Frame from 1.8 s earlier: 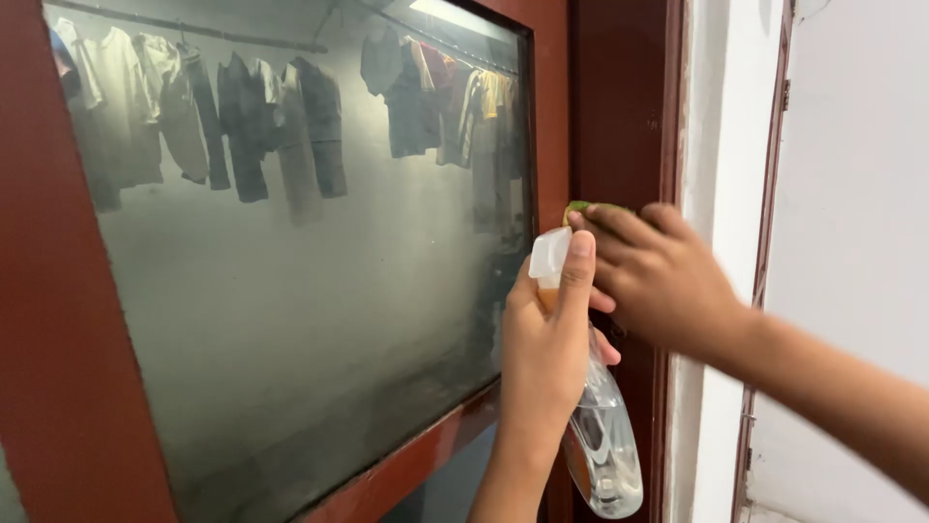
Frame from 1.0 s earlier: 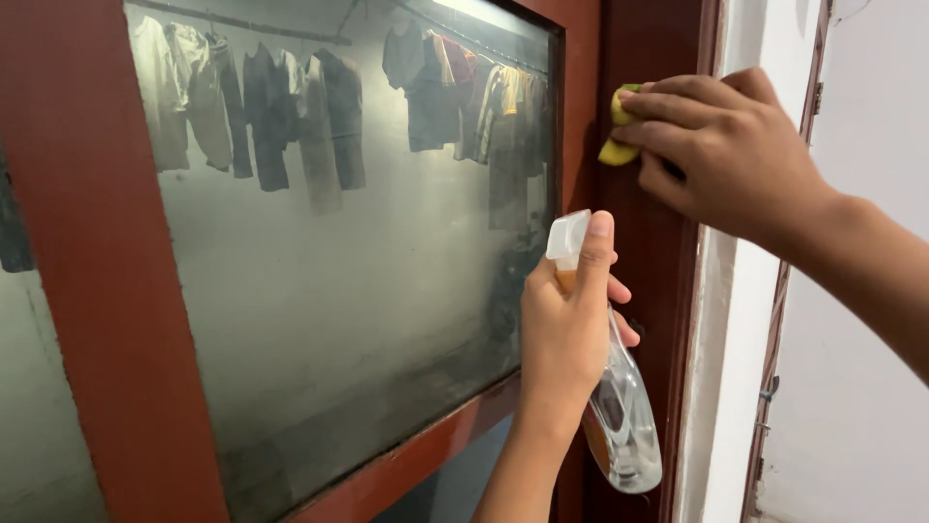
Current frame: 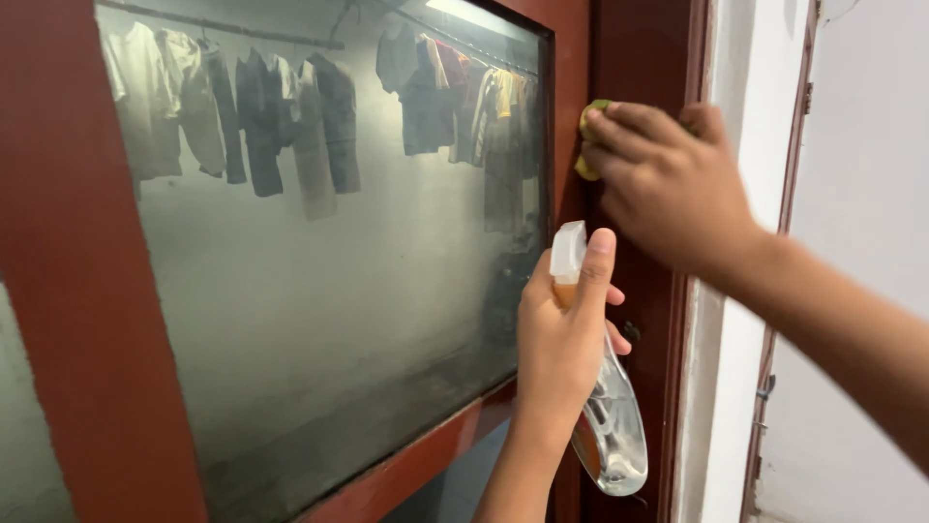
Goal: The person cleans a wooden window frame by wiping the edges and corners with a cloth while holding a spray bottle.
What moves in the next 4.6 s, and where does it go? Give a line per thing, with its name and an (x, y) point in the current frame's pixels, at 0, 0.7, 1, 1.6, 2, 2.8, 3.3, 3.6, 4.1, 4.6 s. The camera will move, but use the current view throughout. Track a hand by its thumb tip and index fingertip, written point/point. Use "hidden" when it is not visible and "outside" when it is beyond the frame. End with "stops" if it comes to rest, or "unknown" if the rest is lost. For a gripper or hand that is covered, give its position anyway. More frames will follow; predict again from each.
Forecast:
clear plastic spray bottle: (607, 381) (600, 424) (593, 447) (589, 499) (613, 513) outside outside outside outside outside
yellow and green sponge cloth: (591, 138) (587, 211) (607, 232) (594, 245) (618, 236) (588, 262) (575, 343) (581, 354) (591, 375) (578, 413)
left hand: (604, 232)/(612, 249) (591, 278)/(603, 293) (582, 305)/(584, 303) (568, 357)/(582, 356) (592, 369)/(607, 388) (583, 409)/(596, 404) (580, 429)/(589, 433) (587, 423)/(598, 436) (589, 432)/(601, 444) (573, 461)/(581, 458)
right hand: (612, 178)/(602, 148) (600, 272)/(589, 233) (623, 262)/(612, 242) (622, 286)/(592, 258) (647, 269)/(619, 248) (610, 326)/(588, 288) (624, 384)/(585, 341) (622, 411)/(585, 374) (627, 441)/(604, 417) (615, 476)/(602, 453)

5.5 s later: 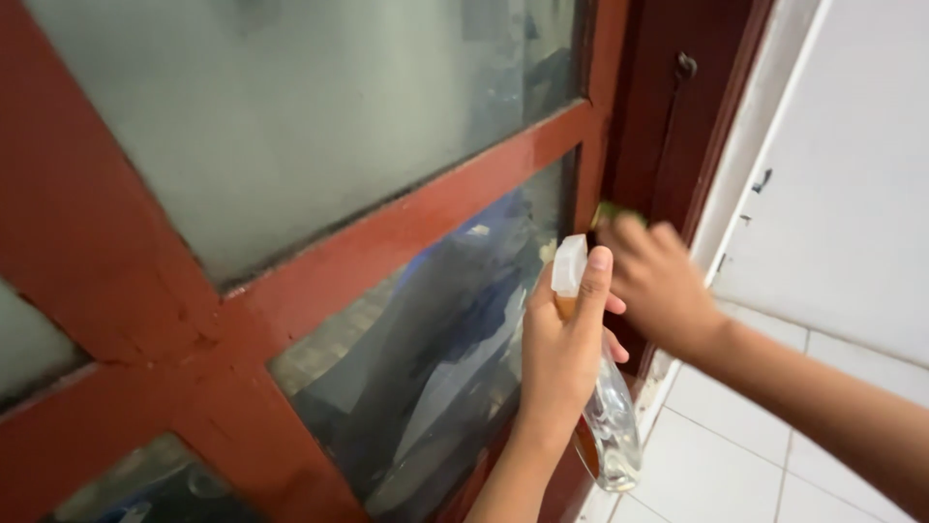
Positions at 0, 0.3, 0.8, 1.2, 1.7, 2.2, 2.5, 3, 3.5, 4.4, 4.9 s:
clear plastic spray bottle: (604, 385) (581, 411) (599, 378) (584, 404) (580, 419) (571, 437) (560, 449) (569, 444) (570, 520) outside outside
yellow and green sponge cloth: (610, 221) (597, 239) (617, 228) hidden hidden hidden (582, 380) (582, 363) (585, 371) (583, 405) (597, 415)
left hand: (600, 252)/(607, 259) (581, 286)/(589, 292) (607, 257)/(614, 259) (592, 281)/(596, 288) (591, 296)/(596, 303) (592, 321)/(594, 328) (574, 327)/(579, 334) (574, 324)/(582, 345) (559, 390)/(575, 414) (570, 421)/(585, 442) (574, 436)/(591, 460)
right hand: (611, 284)/(603, 257) (629, 287)/(608, 259) (636, 286)/(622, 264) (624, 358)/(610, 346) (601, 378)/(590, 358) (596, 393)/(590, 384) (602, 401)/(593, 397) (599, 385)/(589, 373) (599, 395)/(585, 381) (602, 439)/(581, 420) (622, 438)/(597, 418)

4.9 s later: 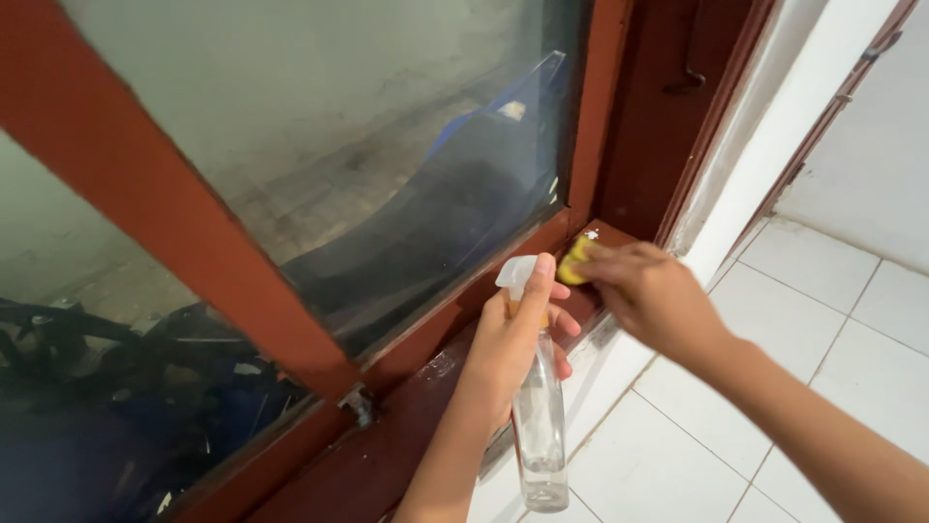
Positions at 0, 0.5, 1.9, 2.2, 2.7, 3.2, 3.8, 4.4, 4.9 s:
clear plastic spray bottle: (537, 392) (542, 396) (531, 416) (539, 418) (566, 425) (549, 464) outside outside outside
yellow and green sponge cloth: (578, 261) (586, 251) (619, 280) (615, 284) (634, 276) (629, 298) (548, 389) (410, 522) outside
left hand: (541, 261)/(564, 299) (555, 262)/(571, 301) (554, 283)/(572, 327) (561, 289)/(577, 330) (585, 289)/(598, 329) (556, 329)/(571, 362) (486, 404)/(516, 429) outside outside
right hand: (602, 285)/(578, 265) (603, 279)/(595, 249) (605, 291)/(630, 264) (605, 296)/(627, 268) (624, 292)/(640, 262) (620, 314)/(637, 283) (540, 409)/(556, 368) outside/(422, 492) outside

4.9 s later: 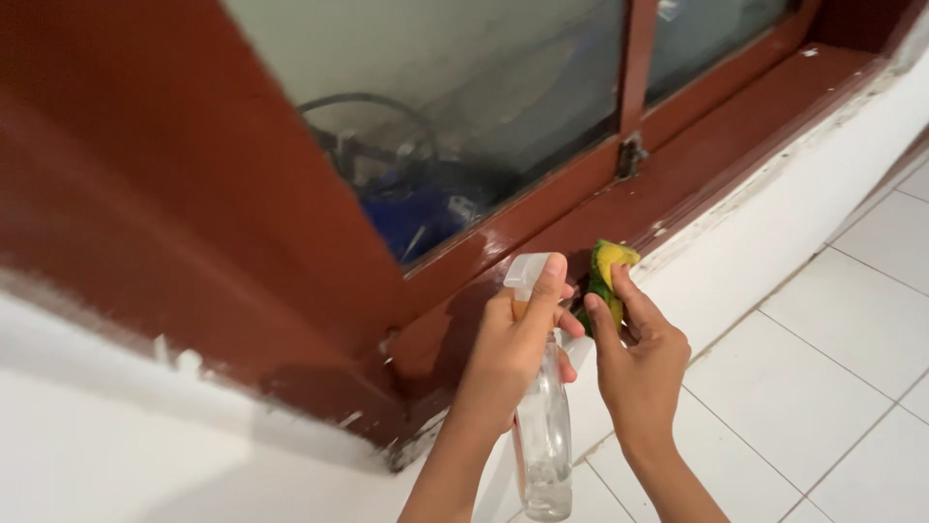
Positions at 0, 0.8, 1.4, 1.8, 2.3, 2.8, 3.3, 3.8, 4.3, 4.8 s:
clear plastic spray bottle: (541, 395) (492, 447) (536, 405) (585, 367) (699, 294) (847, 202) (919, 136) outside outside outside
yellow and green sponge cloth: (608, 279) (543, 338) (617, 244) (680, 190) (778, 123) (860, 68) (877, 45) outside outside outside
left hand: (550, 261)/(573, 297) (488, 305)/(519, 336) (540, 266)/(560, 301) (602, 227)/(610, 273) (736, 151)/(725, 211) (891, 47)/(858, 114) outside/(925, 49) outside outside outside
right hand: (594, 299)/(614, 263) (531, 374)/(549, 327) (644, 282)/(618, 245) (714, 217)/(683, 185) (813, 142)/(784, 120) (899, 96)/(863, 67) (912, 70)/(876, 46) (880, 98)/(866, 66) outside outside

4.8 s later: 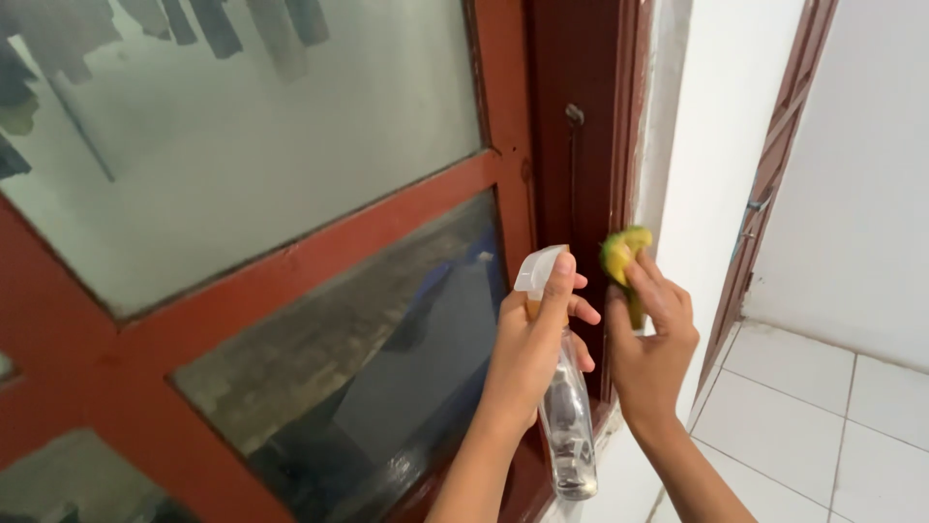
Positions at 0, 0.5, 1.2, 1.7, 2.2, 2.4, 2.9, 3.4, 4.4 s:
clear plastic spray bottle: (563, 384) (592, 281) (596, 254) (590, 249) (575, 239) (568, 239) (571, 241) (582, 238) (570, 307)
yellow and green sponge cloth: (626, 263) (634, 189) (650, 163) (641, 145) (635, 141) (633, 89) (632, 89) (646, 66) (621, 217)
left hand: (560, 260)/(583, 288) (598, 153)/(618, 187) (603, 123)/(614, 157) (588, 115)/(605, 149) (573, 103)/(592, 139) (565, 102)/(584, 135) (569, 108)/(586, 128) (583, 104)/(597, 129) (563, 198)/(579, 215)
right hand: (616, 297)/(627, 260) (629, 225)/(644, 175) (634, 199)/(651, 148) (628, 182)/(644, 132) (620, 176)/(636, 124) (620, 129)/(635, 78) (624, 130)/(629, 80) (641, 113)/(641, 63) (615, 248)/(615, 211)

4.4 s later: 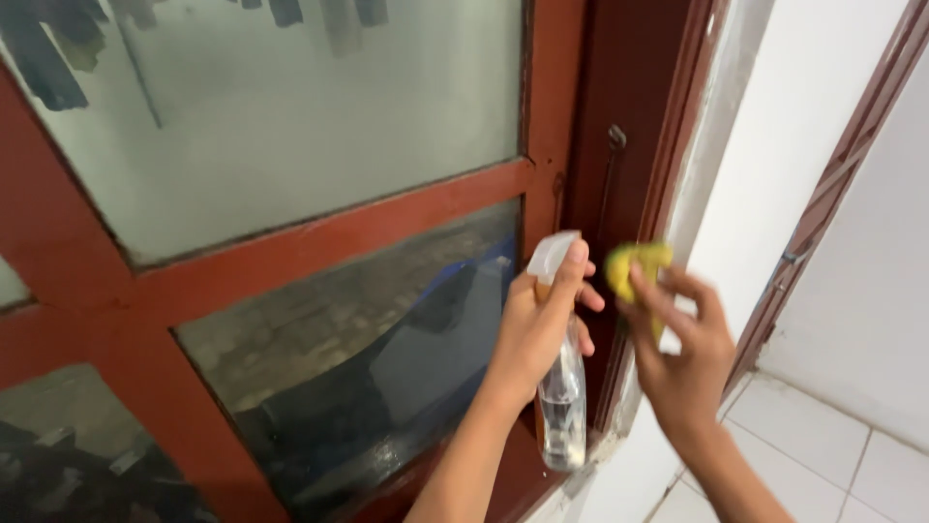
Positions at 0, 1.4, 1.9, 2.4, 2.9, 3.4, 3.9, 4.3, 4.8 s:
clear plastic spray bottle: (562, 363) (522, 434) (523, 441) (499, 470) outside outside (459, 522) (475, 438) (506, 398)
yellow and green sponge cloth: (637, 276) (613, 368) (621, 372) (594, 393) (546, 445) (549, 485) (594, 405) (589, 261) (621, 243)
left hand: (576, 247)/(592, 265) (538, 329)/(562, 325) (540, 336)/(568, 332) (514, 365)/(545, 355) (453, 418)/(494, 432) (461, 436)/(503, 447) (470, 401)/(517, 418) (475, 314)/(531, 300) (502, 275)/(562, 282)
right hand: (625, 306)/(632, 269) (598, 388)/(602, 354) (604, 394)/(614, 360) (578, 416)/(588, 385) (535, 464)/(546, 434) (530, 502)/(545, 472) (573, 424)/(592, 400) (588, 302)/(571, 265) (633, 290)/(607, 246)

